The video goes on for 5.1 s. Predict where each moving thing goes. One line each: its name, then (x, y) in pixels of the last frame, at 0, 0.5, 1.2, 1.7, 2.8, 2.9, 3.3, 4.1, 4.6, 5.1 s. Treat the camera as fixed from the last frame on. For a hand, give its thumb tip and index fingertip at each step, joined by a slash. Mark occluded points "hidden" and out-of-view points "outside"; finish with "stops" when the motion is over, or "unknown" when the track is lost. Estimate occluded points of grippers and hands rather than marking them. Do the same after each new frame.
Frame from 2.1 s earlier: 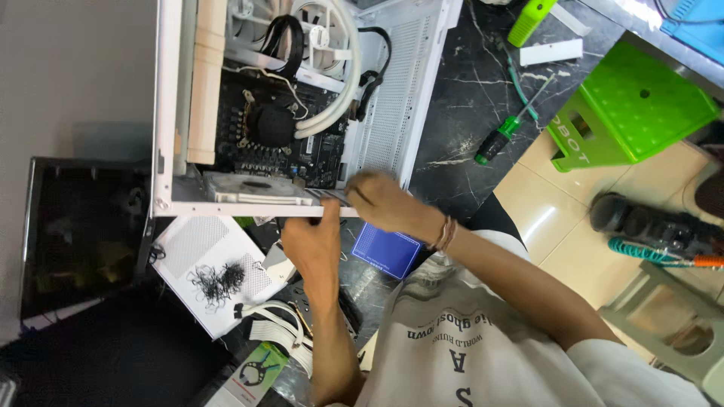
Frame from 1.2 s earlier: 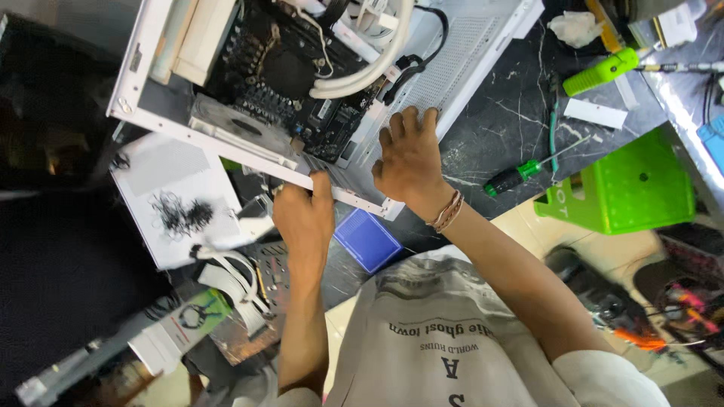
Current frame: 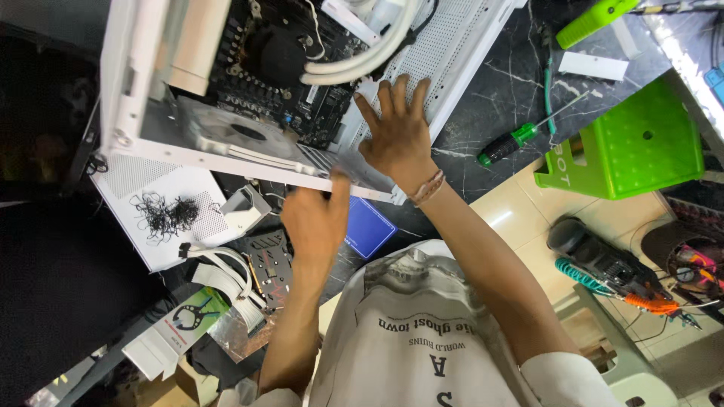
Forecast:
white PC case: (294, 62) (308, 66) (395, 14) outside outside outside outside outside stops
bundle of black cables: hidden hidden hidden hidden (327, 56) (330, 67) (343, 65) (329, 66) (331, 82) (314, 87)
left hand: (336, 178)/(329, 213) (373, 194)/(357, 202) (334, 148)/(276, 119) (322, 134)/(268, 71) (384, 146)/(362, 133) (395, 157)/(375, 140) (428, 176)/(416, 143) (367, 130)/(364, 114) (315, 116)/(301, 92) (288, 113)/(291, 113)
right hand: (359, 146)/(360, 98) (327, 209)/(324, 153) (414, 178)/(421, 196) (446, 157)/(453, 175) (475, 99)/(589, 22) (499, 84)/(605, 12) (579, 2)/outside (370, 152)/(365, 139) (348, 167)/(351, 183) (360, 141)/(355, 166)

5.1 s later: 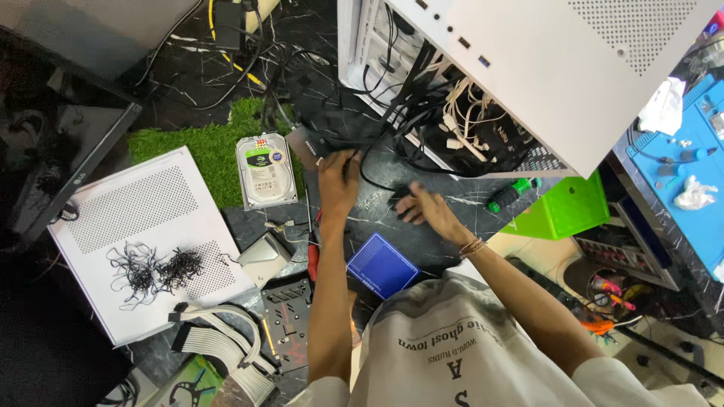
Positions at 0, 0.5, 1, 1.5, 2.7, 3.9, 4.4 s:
bundle of black cables: (379, 138) (377, 145) (377, 149) (379, 144) (377, 140) (380, 150) (395, 149)
grey Samsung SSD: (303, 147) (303, 147) (313, 158) (313, 163) (286, 154) (288, 149) (287, 137)
silver hard drive with green label: (266, 171) (266, 171) (266, 171) (266, 176) (263, 178) (256, 165) (255, 161)
left hand: (358, 159)/(362, 159) (361, 184)/(367, 175) (344, 187)/(325, 169) (337, 187)/(302, 166) (355, 142)/(357, 126) (308, 174)/(267, 140) (305, 156)/(261, 127)
right hand: (416, 187)/(398, 210) (383, 187)/(386, 176) (389, 171)/(384, 176) (400, 168)/(395, 171) (357, 180)/(358, 189) (377, 207)/(373, 199) (416, 201)/(424, 209)

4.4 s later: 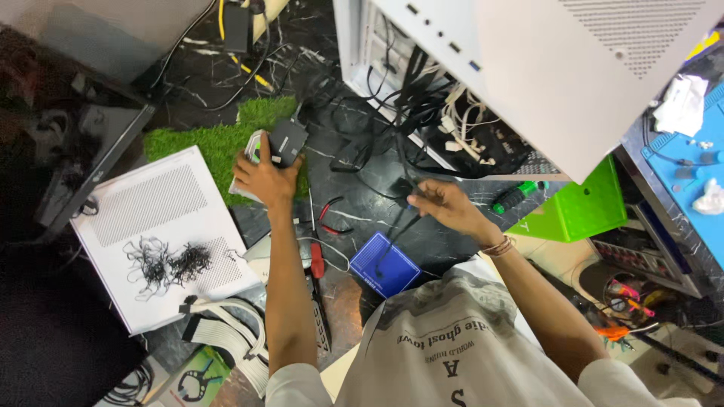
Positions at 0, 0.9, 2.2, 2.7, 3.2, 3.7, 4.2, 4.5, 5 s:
bundle of black cables: (390, 153) (395, 159) (404, 171) (412, 166) (413, 175) (415, 185) (419, 185) (417, 185) (419, 195)
left hand: (305, 159)/(262, 132) (389, 192)/(387, 190) (363, 196)/(347, 187) (351, 187)/(339, 167) (395, 216)/(410, 213) (372, 184)/(377, 163) (405, 249)/(398, 244) (380, 253)/(349, 209) (422, 262)/(416, 235)
right hand: (411, 204)/(419, 212) (381, 228)/(398, 203) (402, 221)/(400, 236) (407, 220)/(404, 231) (405, 263)/(414, 231) (417, 253)/(431, 264) (429, 243)/(441, 254) (429, 251)/(429, 257) (429, 260)/(421, 264)

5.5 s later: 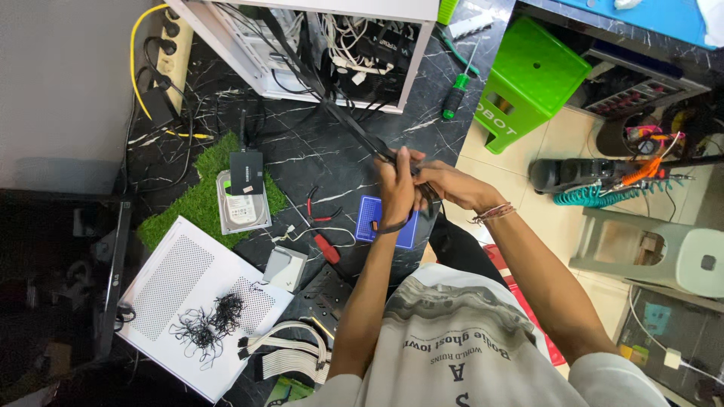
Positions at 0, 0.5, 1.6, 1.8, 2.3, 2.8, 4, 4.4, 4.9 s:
bundle of black cables: (360, 133) (372, 134) (369, 138) (376, 135) (368, 133) (339, 134) (334, 118) (333, 111) (340, 108)
left hand: (405, 153)/(405, 158) (419, 187)/(409, 172) (411, 199)/(417, 197) (382, 201)/(397, 197) (304, 177)/(316, 175) (342, 161)/(345, 156) (296, 134)/(293, 111) (319, 115)/(314, 80) (329, 117)/(327, 95)
right hand: (408, 186)/(404, 194) (419, 170)/(418, 179) (409, 176)/(417, 194) (422, 158)/(434, 175) (416, 164)/(434, 174) (382, 190)/(402, 189) (345, 162)/(365, 162) (346, 159)/(360, 154) (369, 146)/(372, 105)

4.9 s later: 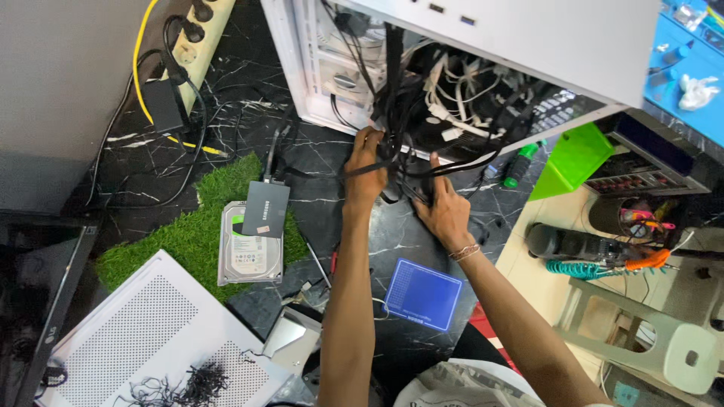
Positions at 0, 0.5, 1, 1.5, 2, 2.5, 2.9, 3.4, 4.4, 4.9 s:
bundle of black cables: (396, 156) (415, 188) (410, 185) (414, 191) (413, 203) (412, 205) (409, 198) (407, 196) (404, 176) (401, 167)
left hand: (382, 164)/(387, 138) (407, 199)/(406, 173) (408, 219)/(405, 201) (407, 221)/(410, 210) (408, 227)/(409, 220) (412, 231)/(414, 221) (408, 228)/(408, 216) (401, 217)/(401, 211) (387, 182)/(393, 171) (387, 178)/(394, 174)
right hand: (418, 205)/(435, 160) (427, 211)/(433, 172) (433, 219)/(424, 192) (438, 218)/(437, 198) (428, 226)/(429, 205) (431, 230)/(433, 209) (431, 230)/(432, 206) (430, 229)/(431, 208) (420, 214)/(413, 179) (416, 205)/(411, 174)

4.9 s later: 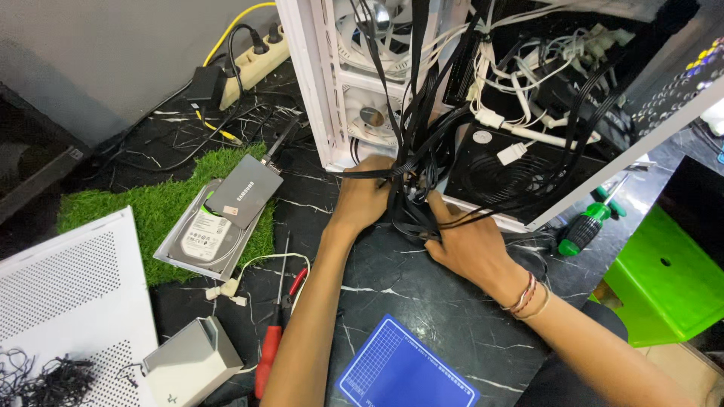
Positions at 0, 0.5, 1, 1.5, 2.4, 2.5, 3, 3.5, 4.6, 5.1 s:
bundle of black cables: (415, 181) (424, 187) (428, 186) (436, 178) (440, 178) (440, 172) (446, 175) (443, 175) (450, 176) (443, 177)
left hand: (393, 184)/(402, 179) (402, 177)/(414, 178) (400, 181)/(414, 179) (412, 163)/(407, 164) (410, 167)/(407, 174) (413, 166)/(410, 175) (420, 163)/(423, 169) (412, 175)/(419, 168) (402, 167)/(406, 167) (418, 166)/(413, 177)
right hand: (431, 244)/(430, 199) (436, 240)/(446, 202) (425, 228)/(435, 187) (433, 234)/(444, 215) (452, 218)/(456, 201) (458, 217)/(460, 200) (461, 215)/(458, 196) (462, 209)/(454, 191) (443, 225)/(440, 177) (444, 223)/(442, 188)

